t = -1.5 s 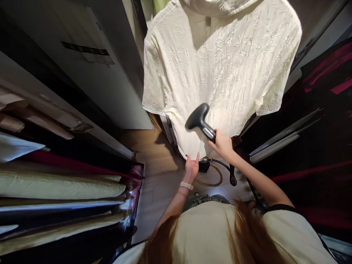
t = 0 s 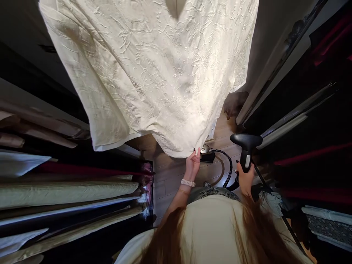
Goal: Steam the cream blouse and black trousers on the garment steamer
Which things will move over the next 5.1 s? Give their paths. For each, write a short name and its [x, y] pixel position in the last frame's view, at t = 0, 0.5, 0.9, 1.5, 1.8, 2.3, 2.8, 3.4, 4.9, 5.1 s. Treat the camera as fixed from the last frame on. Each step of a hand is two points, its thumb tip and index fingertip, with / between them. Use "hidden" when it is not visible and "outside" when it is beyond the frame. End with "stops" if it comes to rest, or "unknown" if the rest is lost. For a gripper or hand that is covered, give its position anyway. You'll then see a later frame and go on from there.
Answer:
black steamer nozzle: [226, 145] [242, 156] [245, 153] [221, 89] [217, 110] [217, 112] [206, 113] [212, 64] [203, 69] [197, 63]
cream blouse: [168, 66] [169, 62] [174, 60] [195, 49] [194, 47] [184, 62] [167, 62] [165, 64] [183, 73] [188, 77]
left hand: [194, 151]/[193, 146] [199, 151]/[196, 149] [186, 146]/[192, 144] [207, 143]/[207, 141] [213, 145]/[212, 142] [212, 149]/[211, 146] [208, 152]/[207, 149] [206, 157]/[204, 153] stops

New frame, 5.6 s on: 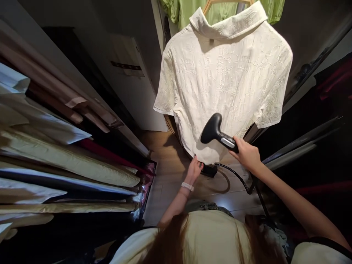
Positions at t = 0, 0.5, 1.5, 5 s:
black steamer nozzle: [216, 133] [213, 104] [202, 129] [223, 170]
cream blouse: [220, 84] [216, 73] [210, 81] hidden
right hand: [229, 148]/[232, 137] [223, 124]/[231, 111] [212, 142]/[216, 131] [209, 176]/[213, 179]

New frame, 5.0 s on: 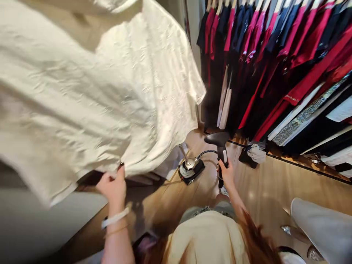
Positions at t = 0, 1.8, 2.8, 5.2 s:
black steamer nozzle: [221, 145] [206, 157] [228, 115] hidden
right hand: [219, 159]/[221, 158] [207, 169]/[209, 167] [231, 124]/[231, 126] unknown

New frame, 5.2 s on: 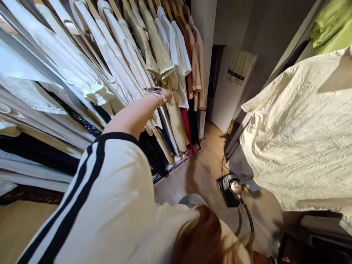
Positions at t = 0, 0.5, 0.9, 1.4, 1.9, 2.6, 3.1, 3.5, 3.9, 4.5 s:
black steamer nozzle: hidden hidden outside outside outside outside [350, 178] outside [292, 186] [338, 172]
cream blouse: [303, 132] [303, 132] [303, 132] [303, 132] [310, 112] [297, 115] [292, 113] [289, 112] [292, 110] [305, 111]
left hand: [195, 101]/[192, 94] [164, 93]/[158, 101] unknown

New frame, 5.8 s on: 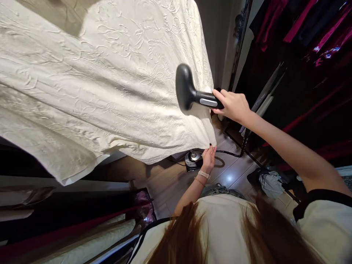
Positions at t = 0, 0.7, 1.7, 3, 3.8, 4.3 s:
black steamer nozzle: [193, 93] [201, 118] [200, 127] [184, 136] [196, 78] [216, 95]
cream blouse: [118, 81] [122, 79] [125, 82] [149, 65] [137, 73] [135, 72]
left hand: [211, 147]/[210, 147] [211, 146]/[210, 146] [212, 143]/[211, 141] [210, 140]/[211, 139] [211, 143]/[213, 141] [222, 140]/[221, 142]
right hand: [214, 112]/[213, 97] [218, 120]/[216, 108] [215, 131]/[213, 121] [203, 148]/[201, 133] [220, 96]/[223, 74] [236, 106]/[237, 93]

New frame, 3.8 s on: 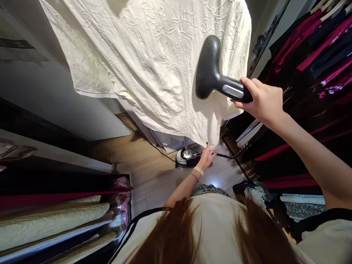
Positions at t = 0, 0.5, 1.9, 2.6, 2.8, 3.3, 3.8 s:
black steamer nozzle: [217, 77] [228, 98] [224, 62] [223, 56] [219, 58] [216, 76] [212, 99]
cream blouse: [159, 59] [158, 57] [145, 58] [136, 60] [130, 63] [127, 60] [129, 57]
left hand: [210, 143]/[212, 142] [222, 143]/[220, 144] [222, 147]/[221, 148] [222, 148]/[221, 149] [221, 147]/[220, 149] [218, 147]/[217, 148] [216, 147]/[215, 148]
right hand: [234, 99]/[241, 80] [245, 113]/[248, 101] [241, 84]/[246, 64] [240, 78]/[244, 60] [236, 81]/[239, 64] [233, 91]/[235, 77] [231, 109]/[230, 97]

